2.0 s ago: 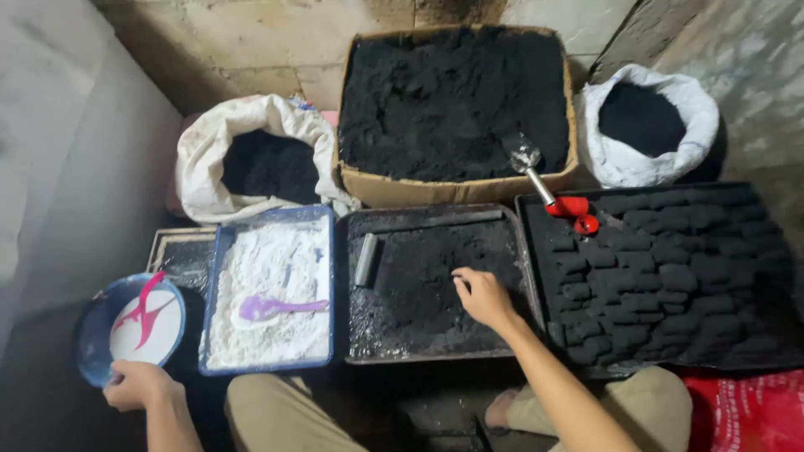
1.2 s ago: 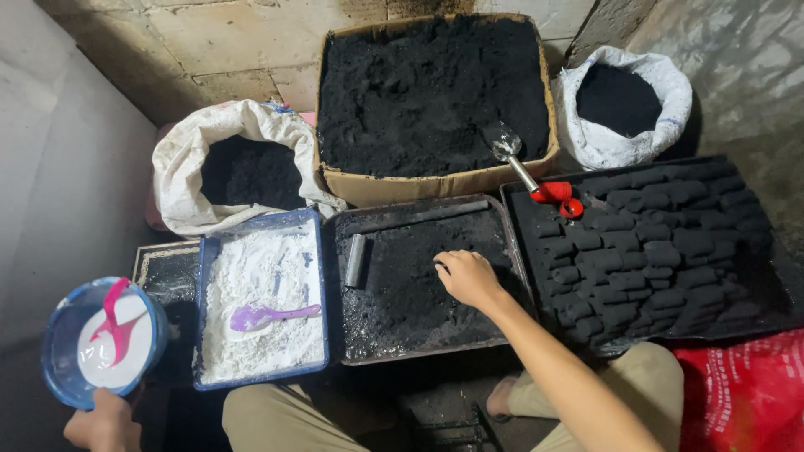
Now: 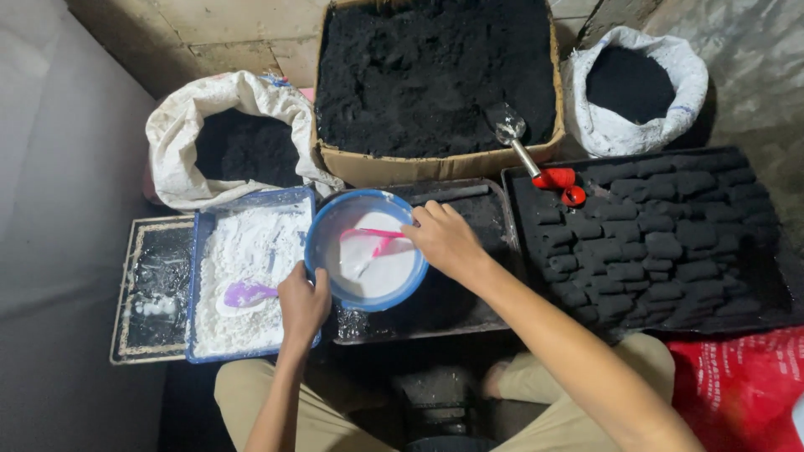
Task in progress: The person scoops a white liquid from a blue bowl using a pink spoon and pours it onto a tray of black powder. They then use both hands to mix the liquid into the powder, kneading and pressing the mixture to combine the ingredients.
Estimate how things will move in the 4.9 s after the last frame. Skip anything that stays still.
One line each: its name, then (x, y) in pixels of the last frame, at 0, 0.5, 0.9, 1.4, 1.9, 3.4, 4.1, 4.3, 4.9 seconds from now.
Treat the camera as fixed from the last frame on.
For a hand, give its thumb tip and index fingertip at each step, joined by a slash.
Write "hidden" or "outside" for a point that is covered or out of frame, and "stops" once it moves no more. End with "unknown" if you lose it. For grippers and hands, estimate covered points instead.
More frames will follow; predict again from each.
blue plastic bowl: (367, 250) (361, 248) (363, 249) (342, 236) (347, 224) (348, 217) (347, 218) (341, 222) (248, 240)
pink plastic spoon: (381, 239) (394, 231) (409, 230) (435, 243) (424, 252) (419, 257) (421, 256) (428, 250) (444, 244)
left hand: (315, 273)/(318, 277) (308, 274)/(312, 276) (312, 272)/(314, 273) (293, 264)/(298, 271) (298, 247)/(301, 251) (301, 237)/(294, 224) (299, 239)/(295, 231) (293, 246)/(293, 244) (210, 284)/(221, 292)
right hand: (406, 238)/(411, 236) (419, 242)/(413, 232) (432, 237)/(426, 228) (460, 254)/(453, 247) (447, 256)/(442, 252) (438, 264)/(434, 261) (442, 265)/(438, 262) (452, 262)/(449, 259) (467, 255)/(465, 252)

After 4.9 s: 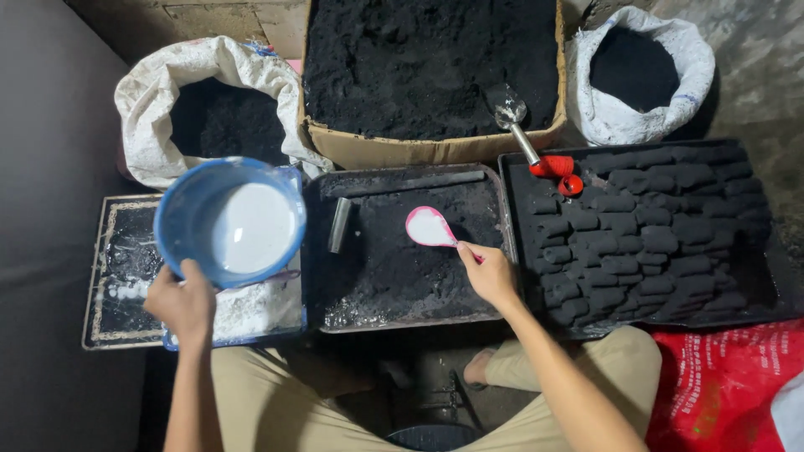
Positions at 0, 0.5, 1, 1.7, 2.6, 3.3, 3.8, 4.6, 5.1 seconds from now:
blue plastic bowl: (230, 222) (118, 275) (67, 308) (86, 306) (88, 295) (301, 230) (338, 213) (350, 205) (339, 207)
pink plastic spoon: (437, 232) (440, 230) (439, 227) (439, 228) (434, 232) (400, 242) (413, 243) stops
left hand: (188, 268)/(199, 277) (96, 335)/(97, 328) (66, 358)/(66, 353) (90, 361)/(86, 351) (70, 352)/(69, 346) (252, 264)/(256, 270) (290, 238)/(286, 229) (300, 227)/(293, 211) (290, 232)/(287, 222)
right hand: (462, 245)/(459, 242) (465, 245)/(463, 241) (463, 242)/(463, 235) (459, 249)/(457, 234) (456, 251)/(456, 242) (424, 254)/(423, 250) (430, 252)/(429, 248) (434, 255)/(432, 251) (439, 257)/(436, 255)

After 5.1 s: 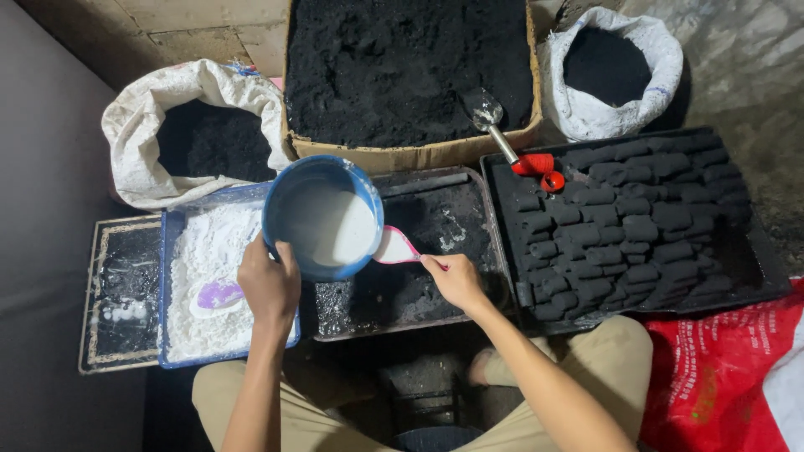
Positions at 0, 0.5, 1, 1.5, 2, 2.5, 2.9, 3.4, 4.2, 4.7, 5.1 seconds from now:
blue plastic bowl: (323, 217) (272, 236) (147, 288) (97, 306) (226, 275) (298, 271) (307, 267) (315, 265) (200, 284) (70, 325) (81, 332)
pink plastic spoon: (403, 249) (416, 242) (425, 235) (412, 231) (288, 258) (327, 265) (338, 268) (326, 294) (415, 236) stops
left hand: (276, 244)/(272, 235) (233, 277)/(240, 288) (117, 347)/(123, 337) (79, 367)/(84, 357) (184, 325)/(199, 332) (246, 307)/(254, 330) (257, 302)/(266, 312) (264, 298)/(272, 307) (160, 334)/(176, 340) (58, 375)/(62, 363) (75, 383)/(78, 377)
right hand: (424, 260)/(422, 258) (439, 256)/(439, 253) (446, 248)/(447, 242) (435, 251)/(434, 240) (325, 268)/(326, 253) (354, 273)/(349, 260) (363, 278)/(363, 270) (357, 296)/(358, 289) (442, 250)/(441, 245) stops

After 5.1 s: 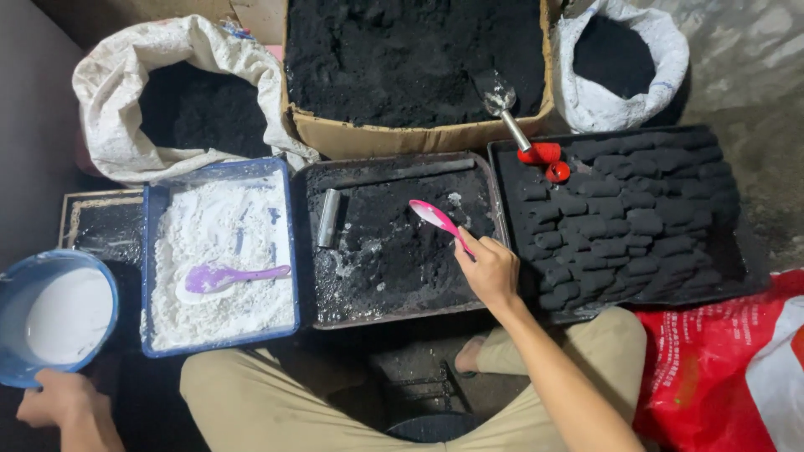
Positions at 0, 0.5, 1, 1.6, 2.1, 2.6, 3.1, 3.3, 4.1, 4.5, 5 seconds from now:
pink plastic spoon: (438, 220) (419, 207) (316, 225) (164, 248) (60, 320) (81, 320) stops
small heap of black powder mixture: (402, 252) (402, 252) (402, 252) (402, 252) (402, 234) (394, 224) (412, 210) (416, 208) (428, 194) (425, 195) (425, 203)
left hand: (47, 372)/(50, 366) (50, 367)/(65, 379) (307, 272)/(323, 271) (183, 279)/(199, 295) (68, 329)/(52, 348) (375, 258)/(362, 241) (385, 241)/(375, 220) (395, 227)/(386, 201) (397, 227)/(396, 209) (394, 248)/(370, 228) (377, 247)/(353, 231)
right hand: (460, 242)/(460, 228) (443, 228)/(442, 222) (346, 255)/(340, 243) (432, 252)/(430, 235) (394, 242)/(441, 206) (402, 259)/(402, 218) (408, 241)/(404, 221) (404, 230)/(407, 202) (414, 242)/(415, 212) (412, 250)/(429, 220) (431, 226)/(440, 198)

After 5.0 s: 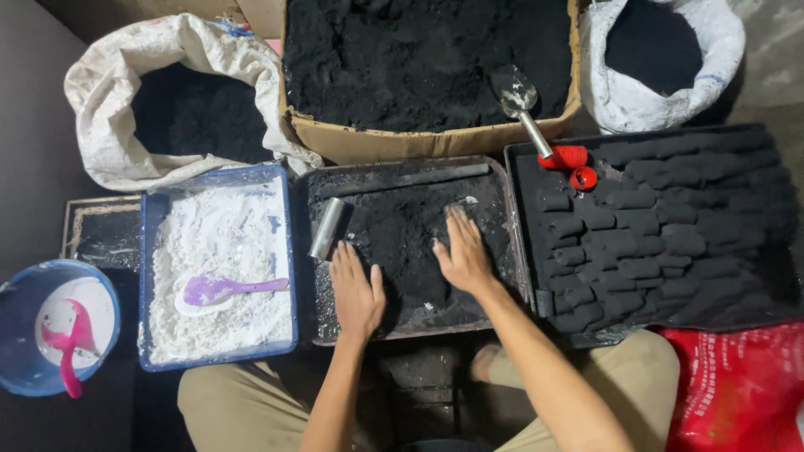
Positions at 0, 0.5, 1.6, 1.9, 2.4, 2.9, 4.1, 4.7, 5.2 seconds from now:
left hand: (375, 267)/(351, 247) (387, 256)/(362, 231) (411, 233)/(414, 217) (402, 242)/(398, 243) (399, 243)/(401, 228) (405, 241)/(398, 235) (384, 243)/(390, 224) (403, 272)/(401, 250) (400, 278)/(397, 256)
right hand: (435, 243)/(446, 212) (433, 236)/(446, 202) (409, 279)/(417, 249) (414, 267)/(421, 248) (419, 263)/(425, 250) (422, 268)/(428, 250) (415, 247)/(408, 239) (412, 263)/(415, 250) (413, 261)/(417, 251)

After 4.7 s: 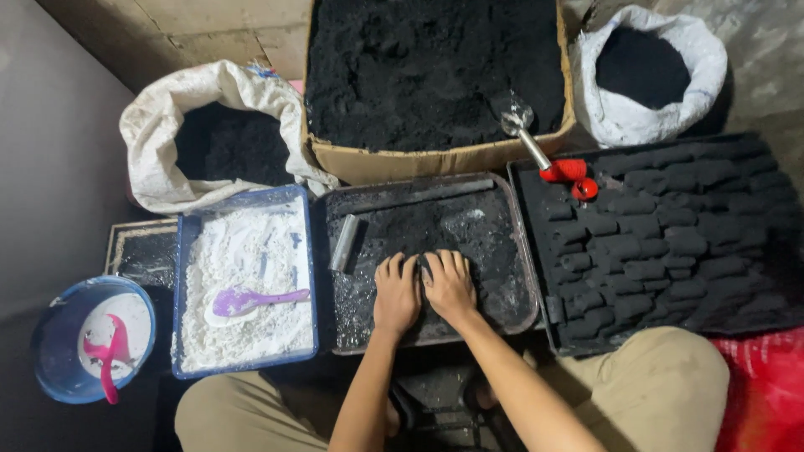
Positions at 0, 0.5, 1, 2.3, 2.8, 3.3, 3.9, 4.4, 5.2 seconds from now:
left hand: (417, 278)/(414, 258) (414, 286)/(411, 263) (416, 283)/(413, 254) (422, 288)/(388, 262) (406, 274)/(379, 247) (412, 282)/(400, 256) (411, 268)/(400, 263) (415, 316)/(412, 259) (412, 280)/(406, 248)
right hand: (425, 269)/(428, 257) (426, 267)/(429, 257) (427, 271)/(427, 259) (431, 285)/(449, 245) (432, 256)/(448, 220) (421, 308)/(425, 255) (432, 277)/(432, 262) (438, 310)/(428, 259) (417, 280)/(413, 249)

